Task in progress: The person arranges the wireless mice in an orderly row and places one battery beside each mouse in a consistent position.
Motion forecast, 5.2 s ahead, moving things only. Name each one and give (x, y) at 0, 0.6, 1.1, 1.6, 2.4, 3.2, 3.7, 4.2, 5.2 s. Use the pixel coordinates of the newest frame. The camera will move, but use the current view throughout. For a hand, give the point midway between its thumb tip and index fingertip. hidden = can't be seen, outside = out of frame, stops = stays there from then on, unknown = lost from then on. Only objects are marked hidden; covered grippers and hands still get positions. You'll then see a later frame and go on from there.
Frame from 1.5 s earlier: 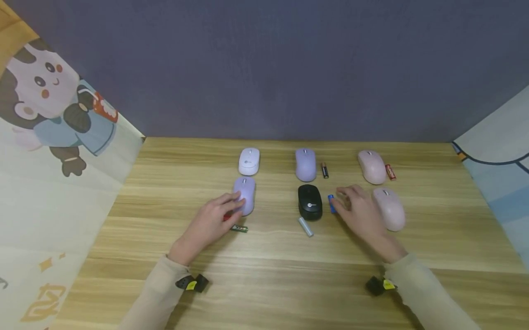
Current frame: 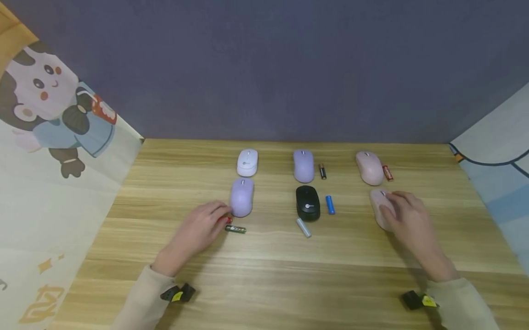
plain red battery: (228, 220) (225, 220) (226, 218) (224, 213) (250, 165) (272, 159) hidden hidden hidden
left hand: (231, 216) (226, 222) (229, 221) (226, 214) (252, 165) (271, 162) (270, 168) stops

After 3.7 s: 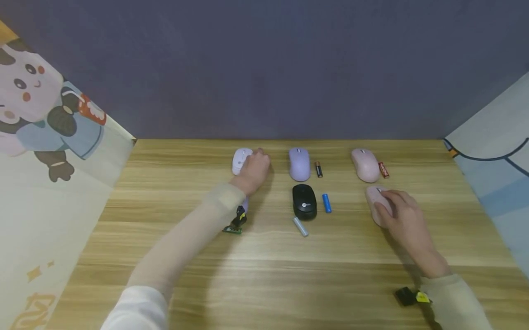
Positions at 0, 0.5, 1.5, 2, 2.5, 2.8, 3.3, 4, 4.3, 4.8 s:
left hand: (265, 167) (264, 167) (265, 166) (263, 160) (253, 171) (249, 185) (243, 204) (240, 232) stops

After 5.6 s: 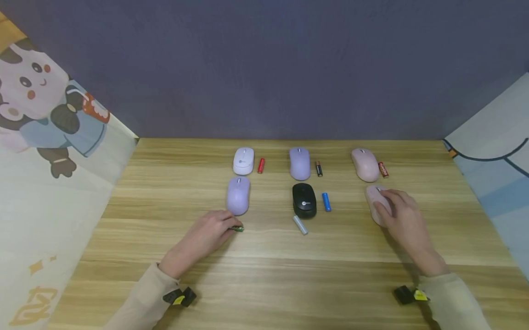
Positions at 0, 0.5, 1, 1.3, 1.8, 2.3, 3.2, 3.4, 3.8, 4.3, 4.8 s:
green and black battery: (236, 228) (241, 226) (249, 213) (253, 203) (264, 197) hidden hidden hidden hidden hidden hidden
left hand: (240, 232) (245, 230) (252, 217) (258, 206) (266, 198) (269, 202) (262, 198) stops

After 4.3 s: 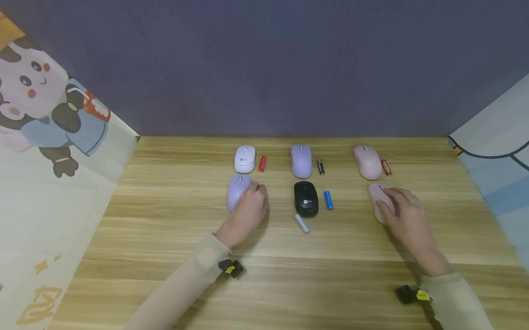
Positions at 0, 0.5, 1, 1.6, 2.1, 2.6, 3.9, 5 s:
left hand: (265, 197) (266, 197) (265, 187) (268, 201) (266, 199) (265, 197) (250, 190) (247, 192)
right hand: (387, 197) (387, 197) (387, 197) (387, 197) (387, 196) (387, 197) (388, 196) (361, 201)

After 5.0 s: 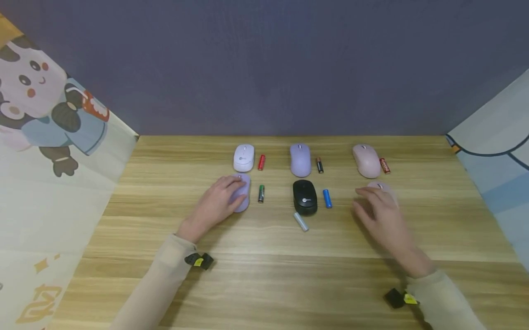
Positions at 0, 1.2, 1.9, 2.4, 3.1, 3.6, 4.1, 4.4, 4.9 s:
pale gray battery: (301, 222) (300, 221) (299, 222) (299, 222) (315, 217) (351, 203) (382, 194) (401, 193) (408, 195)
right hand: (360, 200) (307, 224) (300, 225) (299, 224) (318, 219) (355, 205) (389, 195) (406, 194) (415, 197)

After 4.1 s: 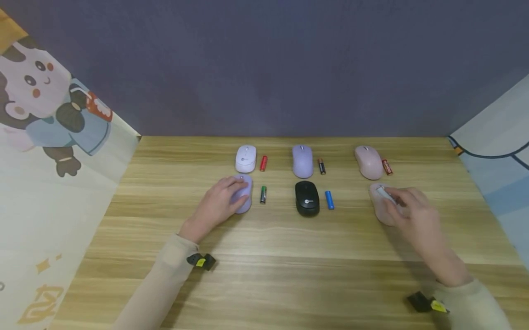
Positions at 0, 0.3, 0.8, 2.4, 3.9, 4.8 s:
pale gray battery: (385, 195) (404, 194) (411, 197) (404, 202) stops
right hand: (392, 197) (409, 195) (418, 198) (411, 204) stops

